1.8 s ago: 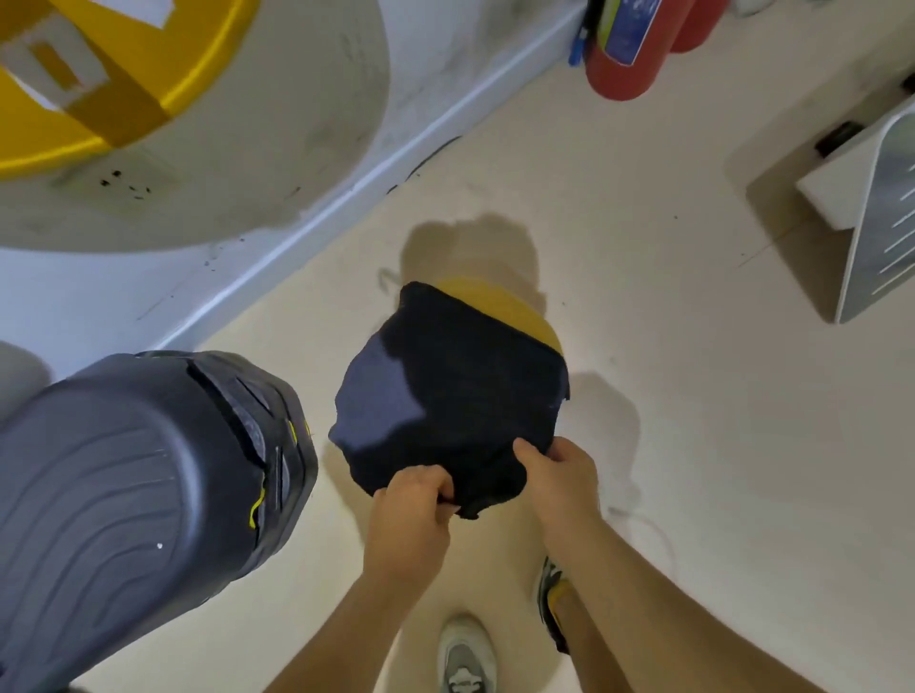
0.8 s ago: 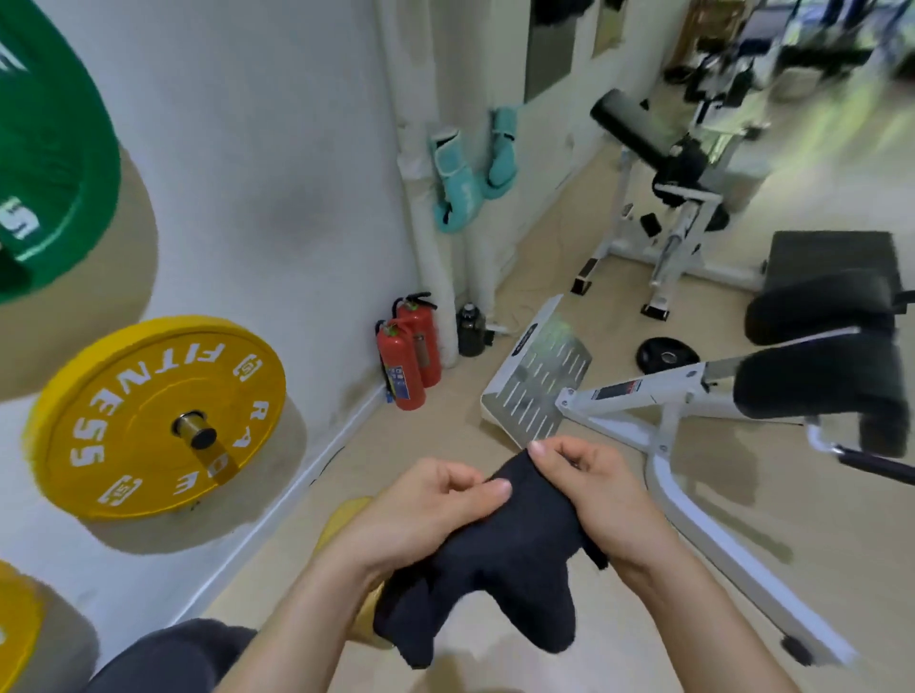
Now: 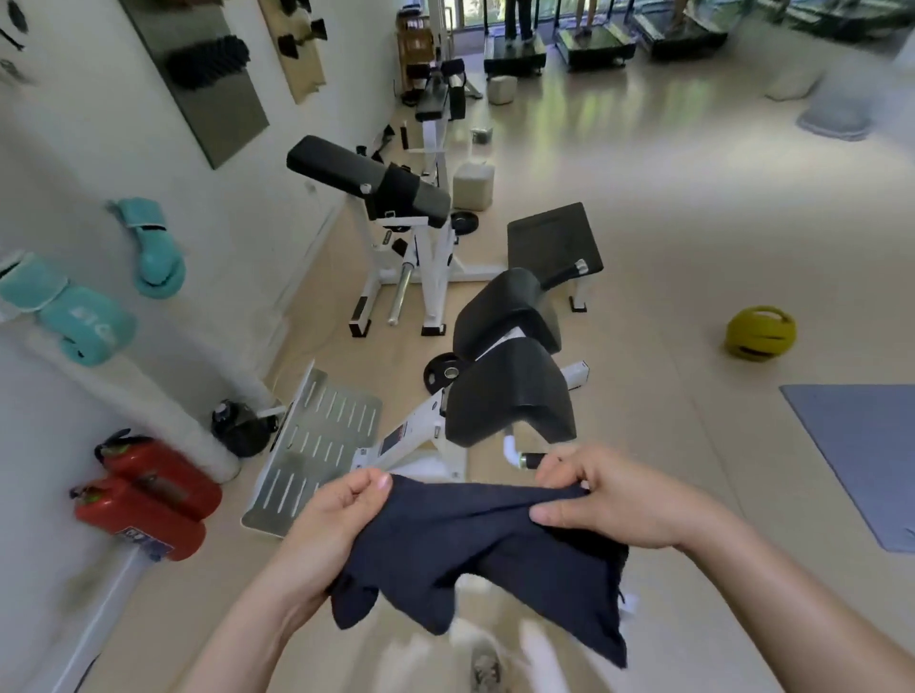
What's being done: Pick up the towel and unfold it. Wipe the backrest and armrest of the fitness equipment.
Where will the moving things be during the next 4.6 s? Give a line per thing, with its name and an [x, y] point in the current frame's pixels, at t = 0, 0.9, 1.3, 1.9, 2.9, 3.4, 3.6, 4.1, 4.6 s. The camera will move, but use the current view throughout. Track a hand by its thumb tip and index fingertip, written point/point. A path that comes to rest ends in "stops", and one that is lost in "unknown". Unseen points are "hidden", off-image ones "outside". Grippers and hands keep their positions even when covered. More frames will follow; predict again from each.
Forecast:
black towel: [486, 546] [504, 300] [502, 326] [485, 340] [434, 383] [430, 394] [422, 394] [403, 419] [403, 431]
left hand: [400, 475]/[409, 502] [470, 327]/[472, 320] [527, 349]/[502, 342] [483, 351]/[485, 354] [451, 406]/[447, 397] [417, 419]/[425, 412] [421, 419]/[423, 407] [393, 437]/[399, 432] [386, 440]/[390, 432]
right hand: [529, 510]/[561, 518] [529, 319]/[522, 317] [540, 347]/[520, 328] [506, 348]/[497, 357] [448, 399]/[439, 391] [421, 412]/[419, 401] [418, 412]/[421, 395] [395, 431]/[397, 427] [383, 438]/[387, 423]

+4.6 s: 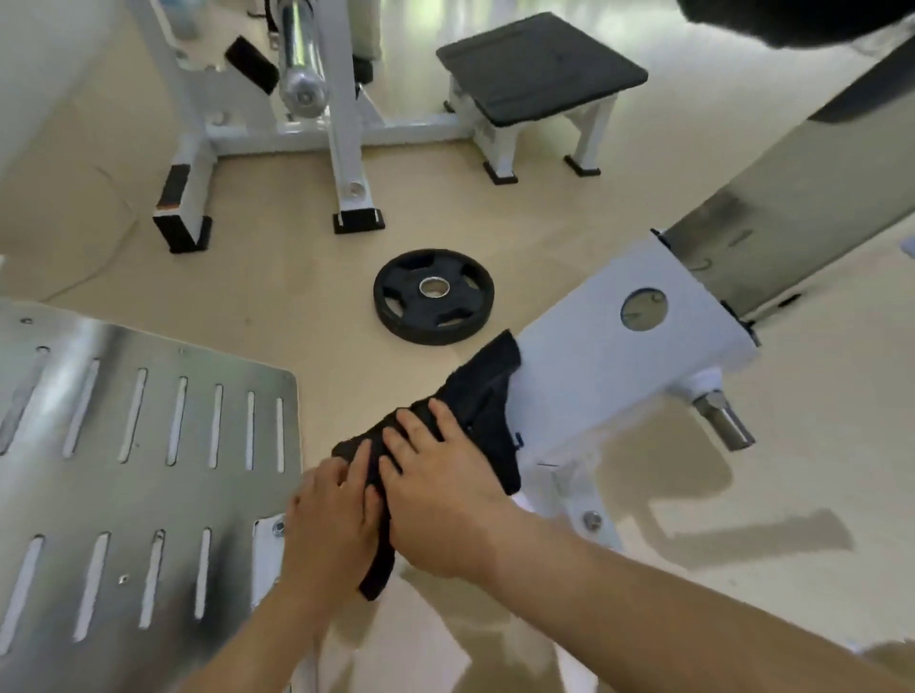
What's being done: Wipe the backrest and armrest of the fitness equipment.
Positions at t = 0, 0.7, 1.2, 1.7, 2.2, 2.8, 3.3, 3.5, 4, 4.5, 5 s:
black towel: [436, 443] [453, 466] [400, 534] [345, 592] [262, 603] [274, 622] [321, 542] [316, 567] [516, 461] [471, 491] [654, 380]
left hand: [372, 487]/[366, 453] [414, 440]/[430, 414] [371, 575]/[326, 505] [301, 646]/[310, 587] [288, 619]/[275, 546] [307, 676]/[286, 591] [399, 519]/[353, 449] [400, 545]/[366, 474] [561, 470]/[507, 356] [511, 513]/[477, 419] [639, 417]/[616, 316]
right hand: [381, 491]/[371, 432] [409, 499]/[405, 420] [354, 580]/[350, 488] [316, 621]/[295, 557] [286, 634]/[274, 563] [305, 641]/[287, 582] [361, 542]/[337, 475] [362, 525]/[344, 465] [528, 451]/[513, 364] [460, 491]/[457, 462] [722, 356]/[694, 255]

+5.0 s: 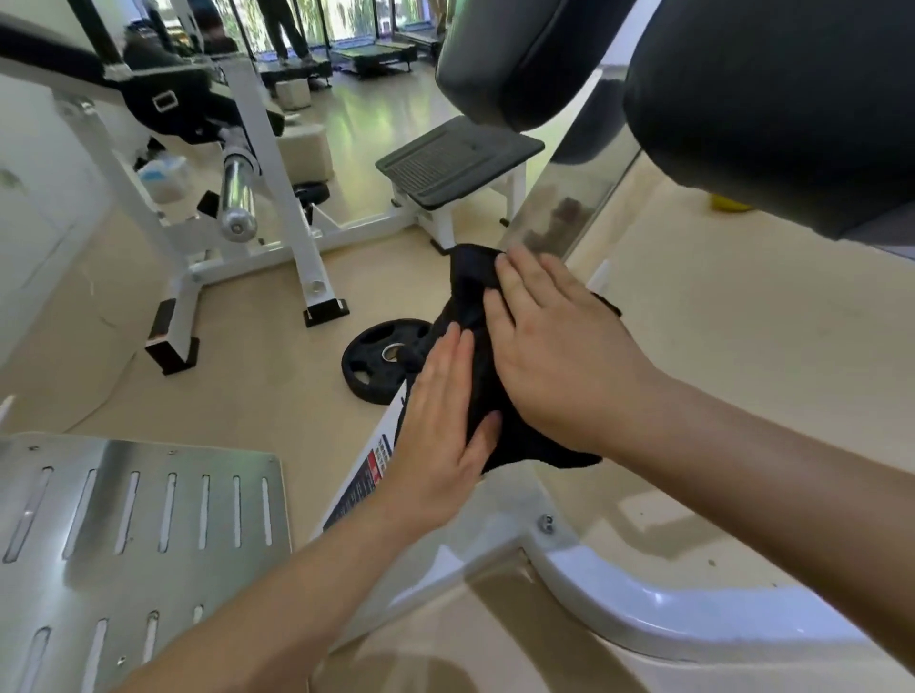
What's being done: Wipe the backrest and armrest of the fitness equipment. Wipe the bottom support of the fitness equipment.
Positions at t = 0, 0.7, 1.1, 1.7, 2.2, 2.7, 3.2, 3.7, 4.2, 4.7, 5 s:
black towel: [489, 369] [573, 283] [469, 431] [364, 535] [409, 470] [420, 453] [566, 565] [515, 516] [552, 508] [587, 592] [612, 605]
left hand: [495, 402]/[463, 330] [479, 254]/[496, 236] [380, 437]/[397, 417] [330, 527]/[332, 497] [411, 515]/[367, 452] [412, 491]/[388, 435] [468, 611]/[505, 574] [538, 519]/[526, 519] [496, 514]/[509, 496] [572, 623]/[584, 632] [589, 628]/[590, 619]
right hand: [496, 335]/[491, 274] [478, 285]/[486, 219] [371, 458]/[358, 399] [318, 525]/[313, 482] [388, 492]/[366, 438] [430, 464]/[416, 445] [574, 490]/[574, 492] [549, 491]/[540, 503] [629, 468]/[594, 452] [565, 582]/[583, 513] [591, 616]/[594, 520]

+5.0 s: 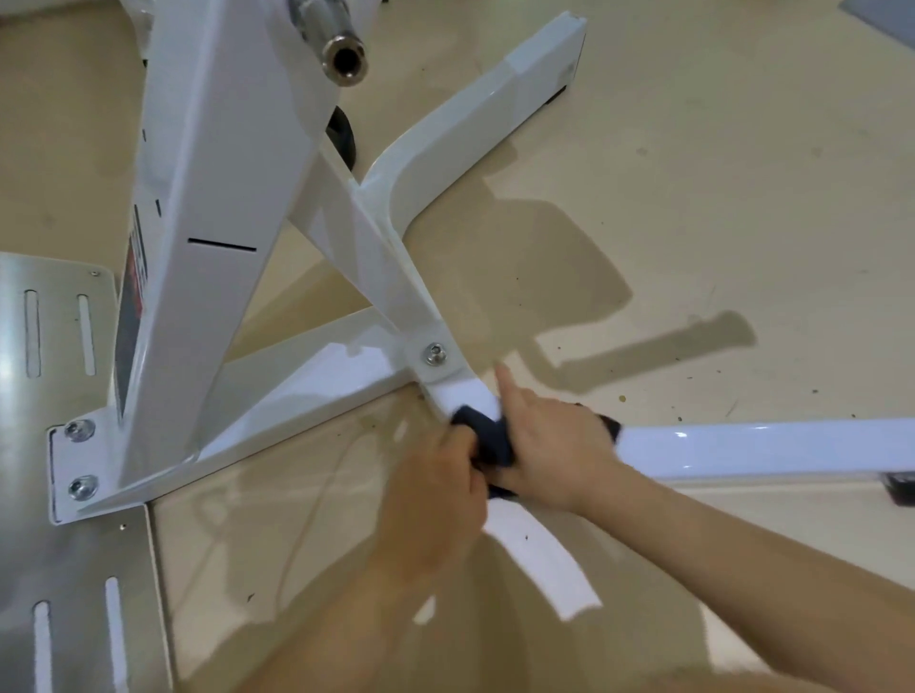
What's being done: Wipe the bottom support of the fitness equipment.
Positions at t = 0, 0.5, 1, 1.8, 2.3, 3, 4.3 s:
black towel: [497, 443] [654, 457] [487, 458] [698, 457] [900, 478] outside [474, 394]
left hand: [465, 467]/[469, 457] [591, 520]/[604, 460] [465, 439]/[495, 381] [706, 508]/[670, 408] [872, 458]/[856, 449] [906, 503]/outside [399, 457]/[439, 403]
right hand: [473, 453]/[495, 351] [623, 490]/[645, 383] [456, 431]/[472, 382] [675, 487]/[663, 421] [872, 477]/[858, 409] [913, 408]/[913, 433] [524, 462]/[495, 388]

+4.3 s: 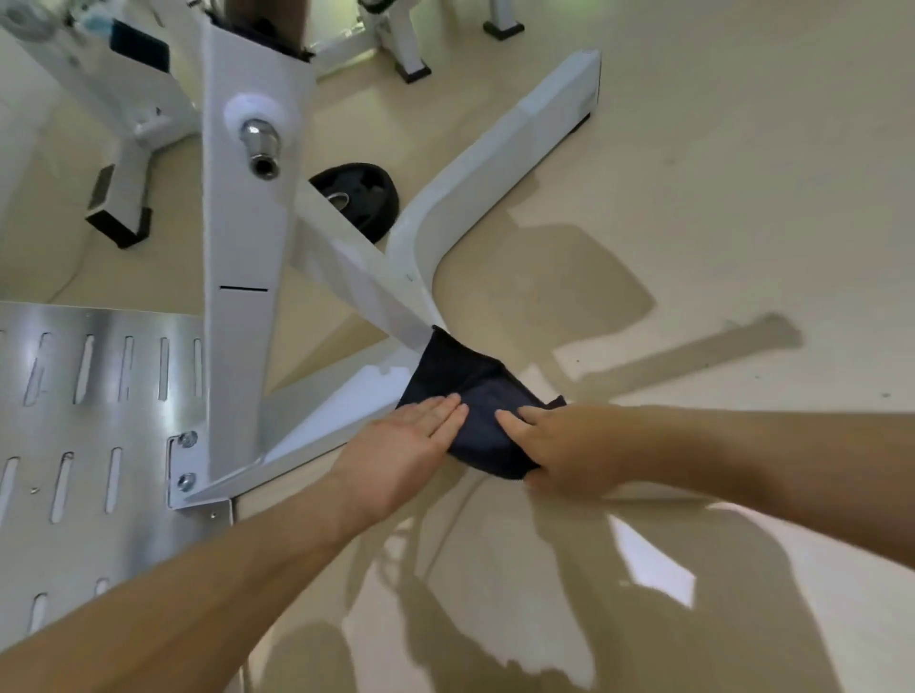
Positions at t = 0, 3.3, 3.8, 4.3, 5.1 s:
black towel: [475, 403] [440, 361] [464, 381] [439, 416] [77, 451]
left hand: [413, 460]/[447, 412] [445, 340]/[425, 322] [461, 422]/[457, 412] [397, 460]/[401, 457] [65, 404]/[54, 374]
right hand: [516, 463]/[493, 397] [449, 329]/[444, 332] [467, 382]/[457, 355] [470, 417]/[474, 396] [96, 417]/[65, 416]

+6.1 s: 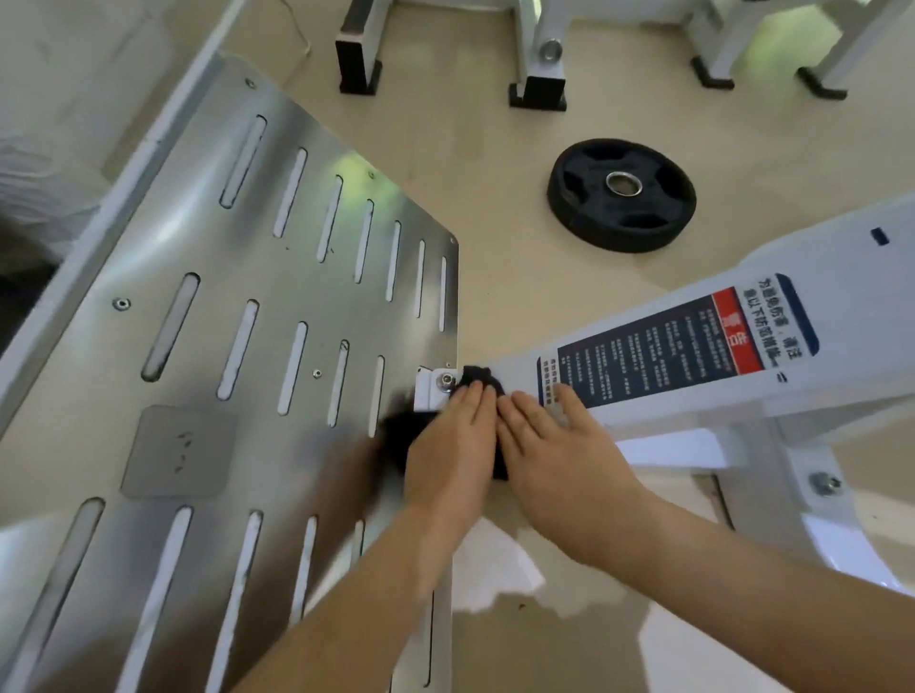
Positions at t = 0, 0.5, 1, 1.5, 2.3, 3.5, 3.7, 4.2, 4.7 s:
black towel: [450, 426] [453, 434] [415, 413] [436, 407] [455, 407] [549, 420] [523, 409] [480, 457] [595, 398]
left hand: [476, 434]/[484, 388] [446, 438]/[464, 388] [427, 356]/[424, 352] [419, 353]/[419, 355] [479, 407]/[481, 357] [542, 352]/[554, 373] [544, 366]/[534, 376] [537, 454]/[519, 388] [645, 345]/[627, 317]
right hand: [501, 461]/[488, 391] [494, 518]/[486, 502] [444, 450]/[439, 436] [464, 434]/[461, 406] [510, 453]/[500, 449] [554, 443]/[590, 324] [614, 372]/[587, 323] [566, 355]/[544, 334] [603, 320]/[596, 320]

